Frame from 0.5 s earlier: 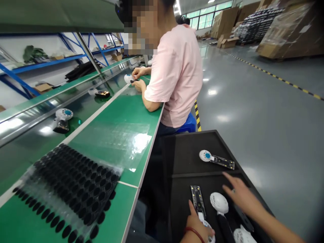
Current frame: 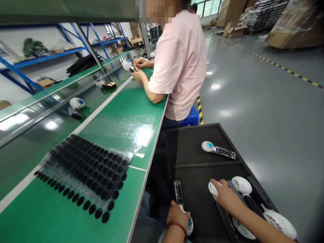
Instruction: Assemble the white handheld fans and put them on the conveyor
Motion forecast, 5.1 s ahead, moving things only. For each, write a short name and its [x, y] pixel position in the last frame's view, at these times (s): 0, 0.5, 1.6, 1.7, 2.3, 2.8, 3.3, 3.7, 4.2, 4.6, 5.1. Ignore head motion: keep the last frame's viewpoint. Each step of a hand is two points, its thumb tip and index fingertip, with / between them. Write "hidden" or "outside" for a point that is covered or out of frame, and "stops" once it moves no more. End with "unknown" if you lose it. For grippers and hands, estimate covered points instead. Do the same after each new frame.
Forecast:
white fan with black handle: [182, 207] [182, 210] [192, 231] stops
white fan with black handle: [219, 200] [193, 199] [190, 203] [191, 203] [195, 211] [204, 196] [202, 213] [202, 215] [200, 213] stops
white fan with black handle: [241, 223] [241, 223] [241, 223] [241, 223] [241, 223] [241, 223] [241, 223] [238, 214] [189, 194] [189, 195] [181, 198]
white fan with black handle: [248, 194] [248, 194] [248, 194] [248, 194] [248, 194] [248, 194] [248, 194] [248, 194] [248, 194] [246, 192] [204, 171]
left hand: [185, 213]/[178, 205] [187, 217]/[180, 204] [189, 219]/[184, 204] [192, 225]/[190, 200] [186, 206]/[185, 197] [186, 210]/[179, 194] [185, 219]/[177, 206] [195, 232]/[194, 205] [185, 209]/[179, 186] [191, 199]/[189, 185] [185, 198]/[185, 187]
right hand: [217, 193]/[211, 181] [188, 193]/[189, 180] [186, 205]/[181, 189] [190, 205]/[184, 189] [220, 221]/[208, 203] [216, 200]/[209, 188] [192, 208]/[184, 196] [265, 237]/[234, 218] [187, 187]/[188, 179] [238, 190]/[243, 176] [200, 175]/[196, 164]

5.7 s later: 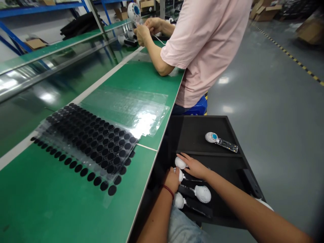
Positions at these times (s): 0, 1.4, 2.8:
white fan with black handle: [186, 166] [199, 169] [196, 172]
white fan with black handle: [256, 192] hidden [197, 154]
left hand: [181, 180]/[179, 170] [191, 168]/[189, 163] [200, 159]/[190, 149]

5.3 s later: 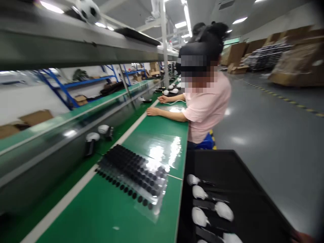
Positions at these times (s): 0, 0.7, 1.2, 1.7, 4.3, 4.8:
small black plastic cover: hidden [154, 167] [143, 173] hidden [158, 139] [158, 139]
white fan with blue center: [106, 132] [106, 132] [106, 132] [106, 132] [101, 202] [112, 193]
white fan with blue center: hidden outside outside outside [69, 150] outside

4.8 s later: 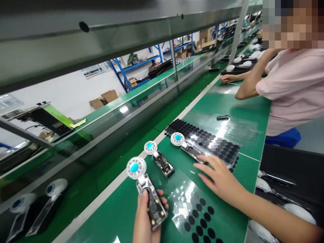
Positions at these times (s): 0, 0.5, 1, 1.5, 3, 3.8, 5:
white fan with blue center: [158, 158] [158, 158] [158, 158] [158, 158] [158, 158] [159, 160] [158, 170]
white fan with blue center: [146, 191] [160, 194] [164, 192] [163, 192] [143, 184] [158, 107] [158, 107]
left hand: [147, 190]/[152, 187] [152, 196]/[174, 202] [156, 197]/[168, 188] [160, 198]/[164, 191] [148, 180]/[150, 182] [149, 158]/[155, 158] [152, 170]/[153, 163]
right hand: [201, 173]/[194, 168] [202, 193]/[197, 199] [191, 202]/[194, 209] [171, 195]/[168, 200] [171, 168]/[169, 159] [167, 176]/[161, 167] [167, 169]/[169, 175]

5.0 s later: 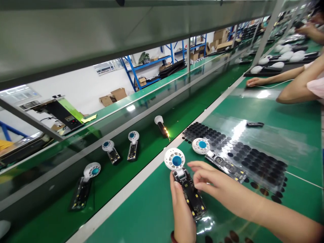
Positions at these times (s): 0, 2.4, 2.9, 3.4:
white fan with blue center: [184, 182] [154, 131] stops
white fan with blue center: [133, 144] [156, 127] [174, 137] [181, 167]
left hand: [175, 181]/[172, 171] [163, 127]/[160, 127] [178, 140]/[183, 142] [176, 173]/[187, 173]
right hand: [197, 183]/[200, 191] [198, 203]/[195, 210] unknown

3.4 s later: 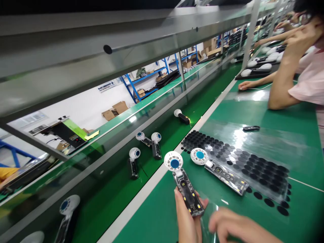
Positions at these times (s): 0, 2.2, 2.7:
white fan with blue center: [182, 181] [136, 156] [138, 155]
left hand: [176, 188]/[188, 187] [136, 149]/[133, 147] unknown

